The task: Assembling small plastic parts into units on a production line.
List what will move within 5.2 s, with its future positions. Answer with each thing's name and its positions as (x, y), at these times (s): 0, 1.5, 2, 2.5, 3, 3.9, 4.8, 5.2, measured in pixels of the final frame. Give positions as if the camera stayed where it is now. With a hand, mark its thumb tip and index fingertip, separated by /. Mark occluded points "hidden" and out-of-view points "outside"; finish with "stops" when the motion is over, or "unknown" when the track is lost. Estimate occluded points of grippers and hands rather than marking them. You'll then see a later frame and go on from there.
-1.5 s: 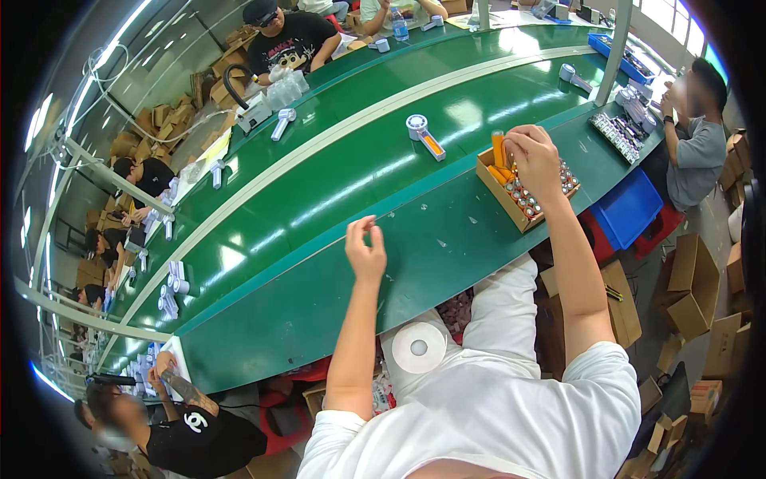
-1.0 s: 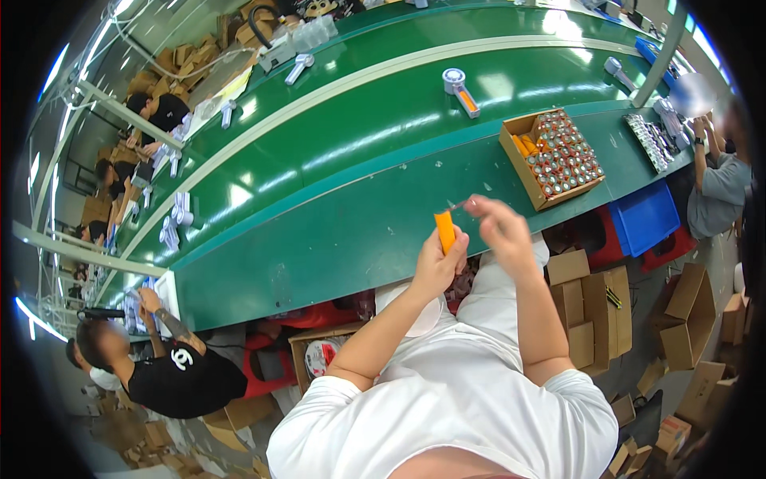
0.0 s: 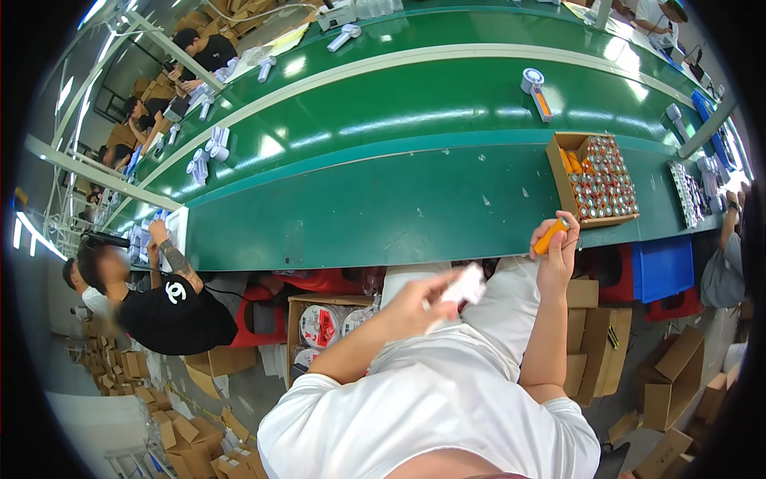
white tape roll: (461, 291) (411, 233) (439, 260) (407, 298) stops
orange battery with wire: (549, 237) (476, 271) (510, 232) (520, 198) (511, 209) (517, 215) (471, 244) (464, 260)
lavender handheld fan housing: (214, 144) (214, 144) (214, 144) (214, 144) (214, 144) (236, 120) (409, 167) (407, 183)
left hand: (455, 309)/(460, 271) (450, 271)/(419, 215) (466, 308)/(462, 250) (427, 332)/(423, 304) (392, 259)/(390, 250) (262, 132)/(243, 125) (419, 206)/(438, 197) (439, 192)/(438, 185)
right hand: (558, 227)/(553, 212) (470, 273)/(482, 247) (505, 231)/(521, 218) (525, 193)/(529, 185) (513, 206)/(519, 193) (516, 212)/(526, 199) (474, 249)/(469, 226) (463, 266)/(463, 245)

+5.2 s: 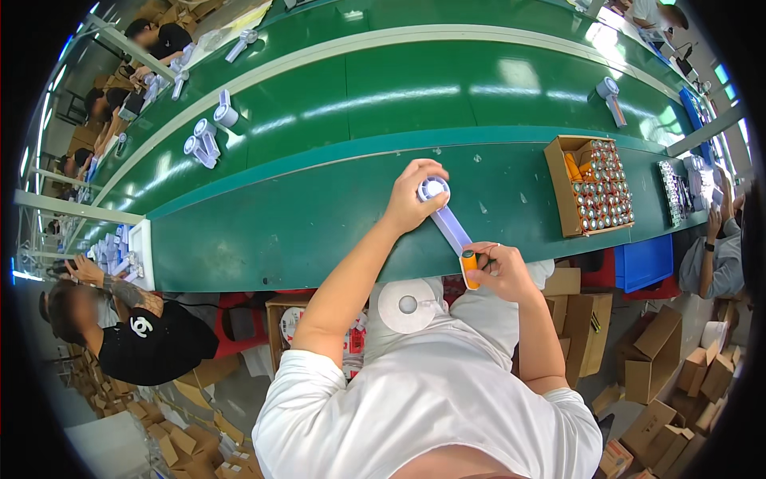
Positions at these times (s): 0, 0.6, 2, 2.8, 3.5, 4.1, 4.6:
orange battery with wire: (470, 269) (453, 234) hidden hidden hidden hidden hidden
lavender handheld fan housing: (444, 214) (427, 215) (567, 103) stops
lavender handheld fan housing: (225, 109) (225, 109) (262, 85) (460, 197) (466, 196) (462, 177) (462, 177)
lavender handheld fan housing: (207, 138) (207, 138) (207, 138) (207, 138) (259, 124) (277, 211) (277, 211)
lavender handheld fan housing: (197, 151) (197, 151) (197, 151) (197, 151) (241, 140) (256, 243) (256, 243)
left hand: (445, 199)/(443, 190) (434, 198)/(440, 185) (273, 107)/(259, 88) (307, 132)/(296, 119) (272, 146)/(268, 143) (301, 276)/(278, 255) (427, 324)/(422, 295)
right hand: (470, 276)/(469, 254) (454, 243)/(453, 220) (506, 215)/(505, 214) (478, 217)/(489, 202) (482, 212)/(495, 201) (528, 171)/(537, 170) (563, 155)/(566, 153)

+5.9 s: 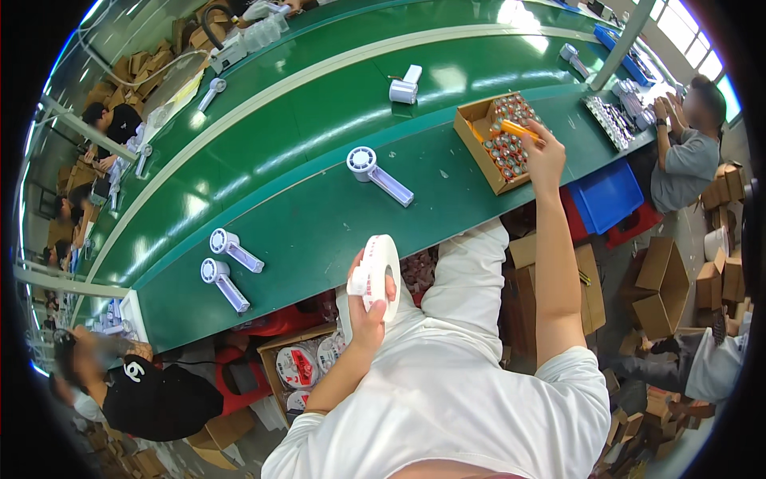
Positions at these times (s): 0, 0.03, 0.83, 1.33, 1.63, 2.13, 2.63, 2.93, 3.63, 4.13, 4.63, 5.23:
white tape roll: (381, 278) (380, 276) (385, 269) (380, 261) (377, 264) (362, 240) (360, 251) (305, 249) (368, 241) (363, 238) (375, 244) (331, 236)
orange battery with wire: (518, 131) (516, 133) (514, 131) (516, 116) (510, 92) (436, 252) (454, 263) (463, 268) (455, 240) (430, 244) (409, 257) (420, 276)
scrap of white tape backing: hidden hidden hidden hidden hidden (397, 249) (409, 318) (438, 257) (414, 241) hidden hidden hidden
left hand: (382, 299)/(364, 252) (384, 298)/(365, 251) (400, 294)/(373, 250) (398, 291)/(367, 241) (401, 290)/(363, 244) (418, 280)/(355, 226) (371, 259)/(345, 230) (293, 260)/(295, 233) (381, 255)/(353, 220) (385, 257)/(344, 219) (362, 250)/(372, 216) (344, 250)/(326, 212)
right hand: (530, 129)/(536, 115) (530, 130)/(535, 117) (513, 138)/(518, 126) (511, 108)/(517, 113) (502, 102)/(509, 92) (405, 255)/(409, 256) (402, 310)/(410, 314) (449, 274)/(460, 267) (443, 250)/(448, 233) (426, 256)/(422, 233) (414, 263)/(407, 240) (418, 279)/(408, 264)

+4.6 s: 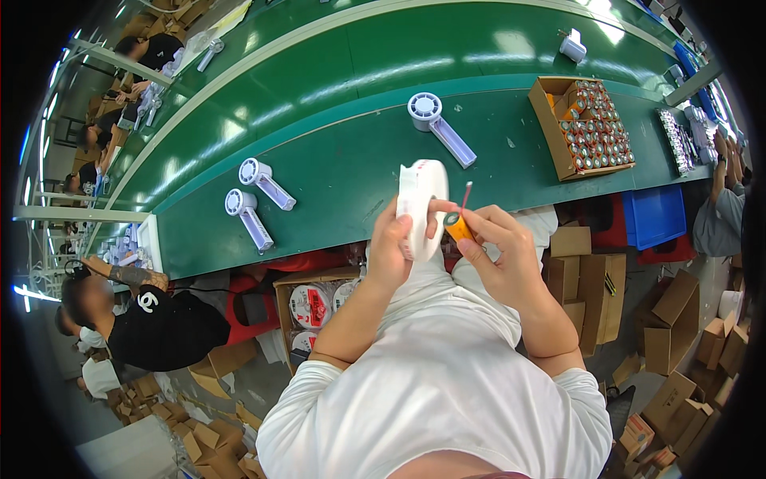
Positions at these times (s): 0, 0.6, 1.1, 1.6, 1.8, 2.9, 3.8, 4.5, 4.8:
white tape roll: (424, 208) (374, 190) (403, 196) (434, 236) (432, 236) (399, 265) stops
orange battery with wire: (460, 232) (464, 254) (453, 230) (502, 181) (496, 202) (519, 156) (481, 181) (486, 187) (494, 171)
left hand: (408, 214)/(424, 175) (387, 210)/(373, 161) (440, 242)/(409, 178) (460, 277)/(454, 216) (460, 277)/(460, 218) (425, 296)/(417, 251) (443, 143)/(441, 138) (438, 102)/(435, 88) (435, 104)/(438, 99)
right hand: (463, 241)/(461, 213) (462, 258)/(454, 238) (450, 236)/(459, 203) (507, 181)/(524, 154) (502, 201)/(523, 179) (523, 150)/(522, 139) (480, 183)/(474, 159) (485, 188)/(478, 166) (487, 167)/(493, 145)

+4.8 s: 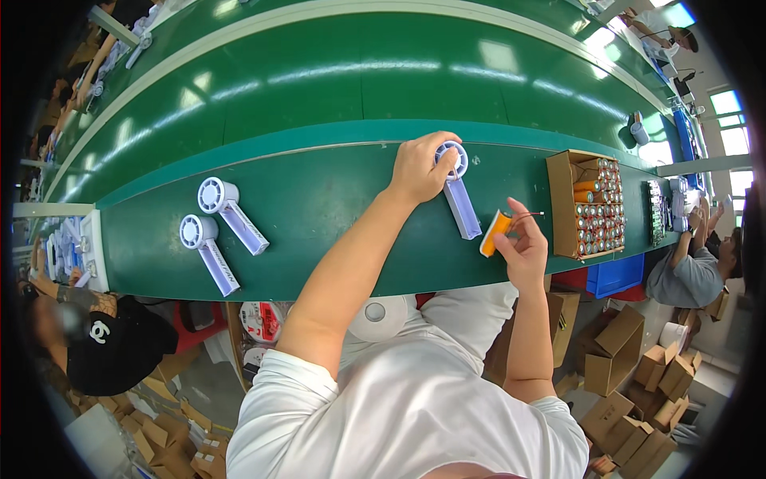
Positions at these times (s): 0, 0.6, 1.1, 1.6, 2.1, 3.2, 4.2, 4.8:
orange battery with wire: (496, 234) (490, 208) (459, 199) (464, 141) (475, 70) (595, 153) stops
orange battery with wire: hidden hidden hidden hidden hidden hidden (598, 160) (453, 345)
lavender handheld fan housing: (456, 187) (449, 180) (448, 180) (445, 134) (455, 70) (579, 155) stops
lavender handheld fan housing: (230, 212) (230, 212) (230, 212) (230, 212) (230, 212) (427, 194) (433, 206) (433, 206)
left hand: (455, 150)/(457, 142) (451, 148)/(453, 145) (453, 153)/(453, 148) (447, 132)/(422, 107) (439, 106)/(417, 59) (419, 173)/(406, 144) (395, 325)/(385, 299) (431, 299)/(445, 286)
right hand: (495, 235)/(504, 209) (491, 213)/(506, 187) (464, 214)/(464, 193) (515, 210)/(515, 198) (512, 206)/(511, 205) (507, 206)/(507, 203) (604, 156)/(608, 155) (480, 349)/(487, 341)

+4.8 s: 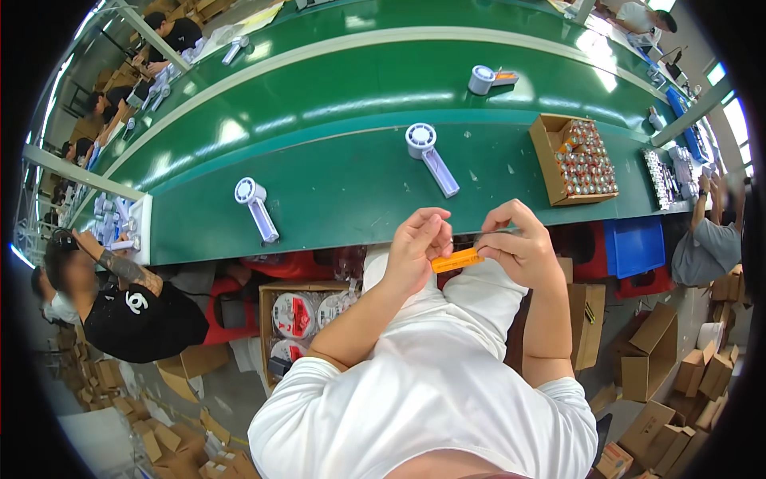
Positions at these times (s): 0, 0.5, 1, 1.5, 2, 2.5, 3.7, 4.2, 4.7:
white tape roll: (381, 271) (381, 271) (381, 271) (425, 277) (439, 237) (410, 216) (435, 240) (419, 273) (407, 276)
orange battery with wire: (457, 260) (456, 258) (498, 244) (525, 232) (516, 240) (463, 275) (498, 207) (555, 176) (505, 182)
left hand: (434, 219)/(446, 214) (448, 239)/(433, 210) (417, 280)/(410, 252) (427, 309)/(421, 252) (456, 293)/(447, 234) (428, 248)/(394, 197) (460, 285)/(457, 230) (435, 310)/(438, 267) (420, 222)/(424, 214)
right hand: (480, 256)/(484, 242) (453, 263)/(453, 241) (504, 246)/(492, 226) (518, 232)/(515, 218) (508, 228)/(491, 229) (437, 285)/(445, 272) (497, 206)/(502, 192) (561, 175)/(561, 172) (509, 180)/(503, 163)

